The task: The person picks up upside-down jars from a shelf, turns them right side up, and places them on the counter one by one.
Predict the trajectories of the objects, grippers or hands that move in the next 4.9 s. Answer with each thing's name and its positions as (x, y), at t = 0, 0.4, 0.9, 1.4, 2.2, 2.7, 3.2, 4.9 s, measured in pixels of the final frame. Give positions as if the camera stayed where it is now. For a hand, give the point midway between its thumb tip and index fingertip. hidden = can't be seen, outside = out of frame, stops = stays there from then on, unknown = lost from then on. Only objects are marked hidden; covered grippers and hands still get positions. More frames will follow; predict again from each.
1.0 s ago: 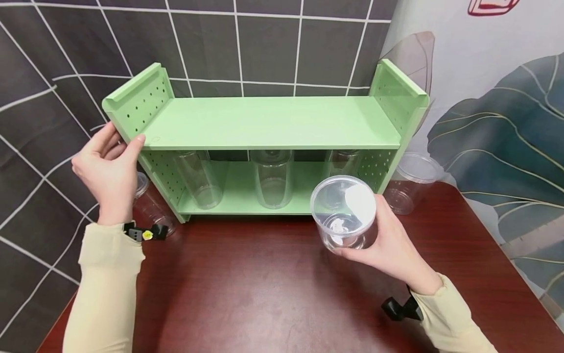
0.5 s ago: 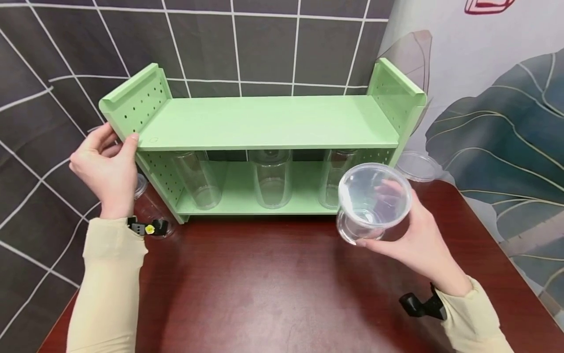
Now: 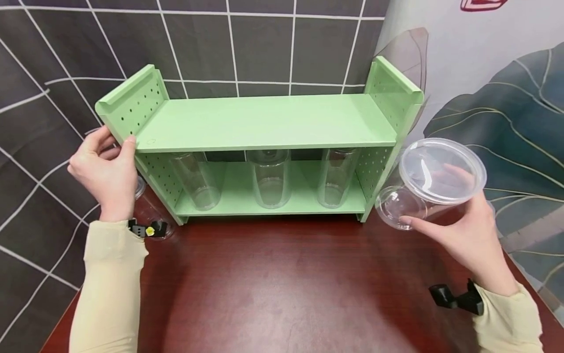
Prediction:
wide clear lidded jar: (427, 184) (455, 184) (461, 195) (457, 187) (448, 182) stops
right hand: (431, 196) (460, 192) (470, 203) (467, 192) (473, 181) (477, 166) (461, 163) (344, 201)

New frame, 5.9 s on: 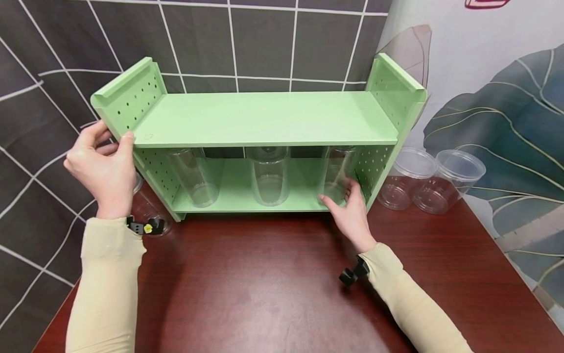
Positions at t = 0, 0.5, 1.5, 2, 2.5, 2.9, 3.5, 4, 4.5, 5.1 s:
slim clear lidded jar: (337, 175) (336, 175) (336, 183) (337, 193) (314, 204) (295, 218) (293, 236) (291, 235) (291, 235) (307, 235)
left hand: (117, 121) (117, 121) (117, 120) (115, 124) (200, 159) (254, 199) (285, 243) (284, 240) (290, 244) (310, 245)
right hand: (337, 187) (336, 189) (336, 204) (339, 213) (331, 223) (319, 228) (308, 230) (313, 215) (408, 139) (403, 125)

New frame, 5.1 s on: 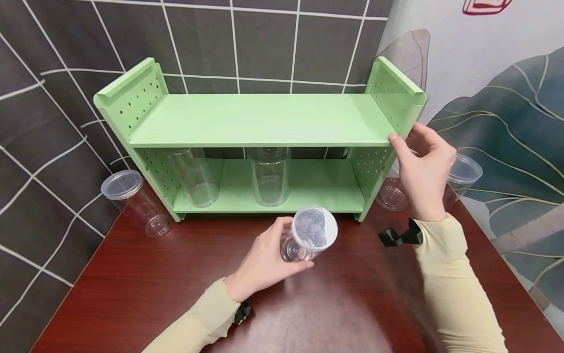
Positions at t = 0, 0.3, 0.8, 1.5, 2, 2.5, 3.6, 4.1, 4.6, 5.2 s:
slim clear lidded jar: (308, 235) (323, 230) (337, 230) (341, 227) stops
wide clear lidded jar: (270, 177) (270, 177) (270, 177) (270, 177) (270, 177) (270, 177) (265, 182) (262, 194) (255, 204) (257, 210)
left hand: (310, 245) (325, 242) (338, 239) (330, 228) (272, 197) (266, 185) (265, 191) (264, 206) (262, 217) (268, 227)
right hand: (402, 127) (403, 127) (404, 129) (405, 128) (404, 128) (404, 128) (404, 129) (404, 129) (407, 130) (365, 180)

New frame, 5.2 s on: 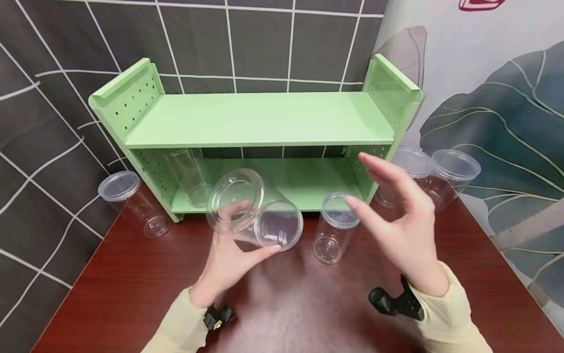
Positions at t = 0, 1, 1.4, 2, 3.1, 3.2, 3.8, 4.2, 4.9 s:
wide clear lidded jar: (254, 210) (260, 228) (269, 225) (272, 238) (269, 236) (268, 234) (270, 222) stops
left hand: (265, 227) (263, 236) (217, 216) (132, 155) (120, 129) stops
right hand: (361, 178) (293, 238) (304, 232) (295, 239) (262, 228) (261, 224) (252, 213) (208, 228) (199, 197)

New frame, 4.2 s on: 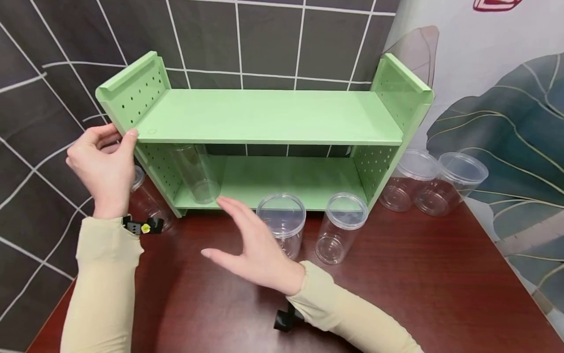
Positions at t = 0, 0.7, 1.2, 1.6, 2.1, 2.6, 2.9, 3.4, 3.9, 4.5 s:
tall clear lidded jar: (197, 174) (197, 174) (195, 173) (186, 177) (187, 198) (190, 214) (189, 211) (201, 200) (222, 186) (216, 205)
left hand: (126, 124) (125, 123) (126, 123) (125, 123) (126, 124) (125, 123) (126, 123) (126, 123) (117, 121) (158, 157)
right hand: (213, 225) (203, 193) (207, 183) (201, 192) (205, 213) (210, 230) (215, 234) (232, 228) (256, 216) (254, 218)

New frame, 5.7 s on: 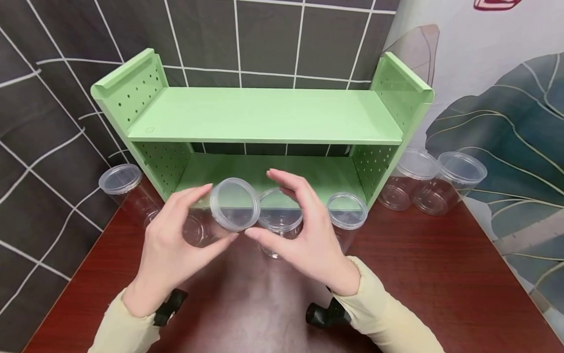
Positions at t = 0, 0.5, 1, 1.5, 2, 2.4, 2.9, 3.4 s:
left hand: (225, 210) (217, 211) (211, 213) (210, 210) (211, 207) (208, 203) (206, 191) (228, 194)
right hand: (260, 204) (306, 182) (388, 151) (419, 133) (416, 127) stops

